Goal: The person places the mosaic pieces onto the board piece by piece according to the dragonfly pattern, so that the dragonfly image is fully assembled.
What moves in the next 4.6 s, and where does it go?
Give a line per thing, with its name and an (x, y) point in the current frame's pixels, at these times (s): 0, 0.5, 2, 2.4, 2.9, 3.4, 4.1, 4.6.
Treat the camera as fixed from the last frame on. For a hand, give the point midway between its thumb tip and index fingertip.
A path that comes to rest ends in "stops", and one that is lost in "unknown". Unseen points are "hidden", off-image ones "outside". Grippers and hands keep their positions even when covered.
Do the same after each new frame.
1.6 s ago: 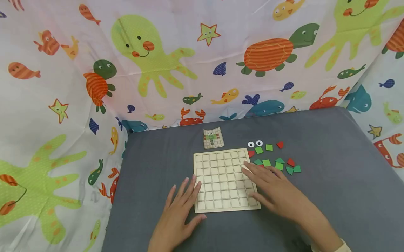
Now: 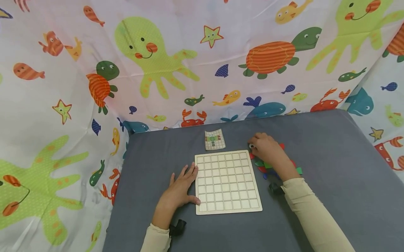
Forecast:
white eye tile: (251, 146) (240, 147) (215, 164) stops
right hand: (251, 146) (240, 148) (215, 164) (217, 165) (215, 166) (222, 159) (258, 144) (263, 147)

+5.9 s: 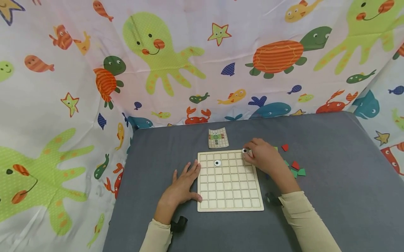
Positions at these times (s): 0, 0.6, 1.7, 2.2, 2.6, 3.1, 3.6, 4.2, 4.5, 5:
white eye tile: (245, 150) (228, 159) (224, 161) stops
right hand: (246, 151) (228, 160) (224, 163) (224, 163) (225, 163) (225, 164) (225, 164) (241, 156) (259, 155) (283, 162)

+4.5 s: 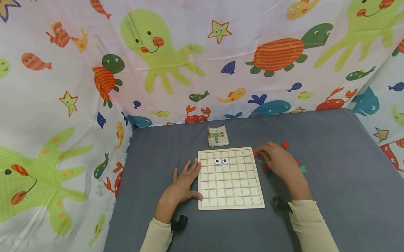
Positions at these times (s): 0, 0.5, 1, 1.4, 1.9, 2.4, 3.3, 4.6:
green quarter-circle tile: (285, 161) (285, 161) (287, 162) (287, 163) (283, 163) (257, 159) (220, 167) (219, 170)
right hand: (259, 153) (284, 160) (286, 163) (287, 163) (282, 162) (257, 156) (223, 166) (220, 170)

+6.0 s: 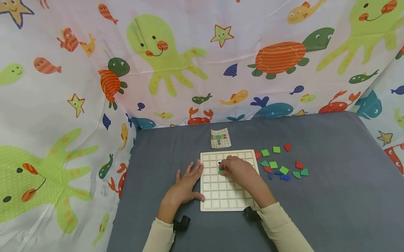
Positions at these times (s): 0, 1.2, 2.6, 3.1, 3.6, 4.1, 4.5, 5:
green quarter-circle tile: (304, 172) hidden (304, 173) (304, 173) (294, 169) (266, 164) (253, 166) (235, 166)
right hand: (222, 172) (274, 161) (304, 172) (303, 175) (291, 168) (266, 164) (254, 164) (236, 165)

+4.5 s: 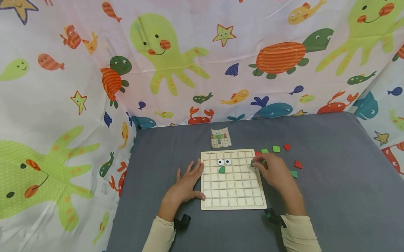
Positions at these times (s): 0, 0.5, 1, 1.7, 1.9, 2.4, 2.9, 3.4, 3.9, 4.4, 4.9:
green quarter-circle tile: (253, 165) (235, 165) (227, 167) stops
right hand: (254, 163) (236, 164) (228, 167) (229, 168) (228, 168) (230, 169) (236, 167) (251, 165) (275, 164) (291, 168) (295, 174)

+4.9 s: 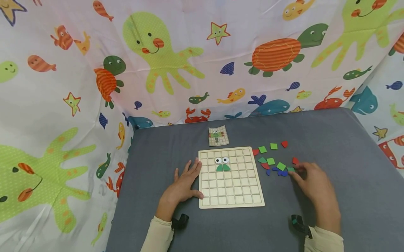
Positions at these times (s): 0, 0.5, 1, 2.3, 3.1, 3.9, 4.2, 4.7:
green quarter-circle tile: (291, 169) (291, 170) (290, 169) (247, 165) (223, 171) (219, 174) stops
right hand: (293, 171) (292, 171) (292, 171) (251, 166) (226, 173) (222, 174) stops

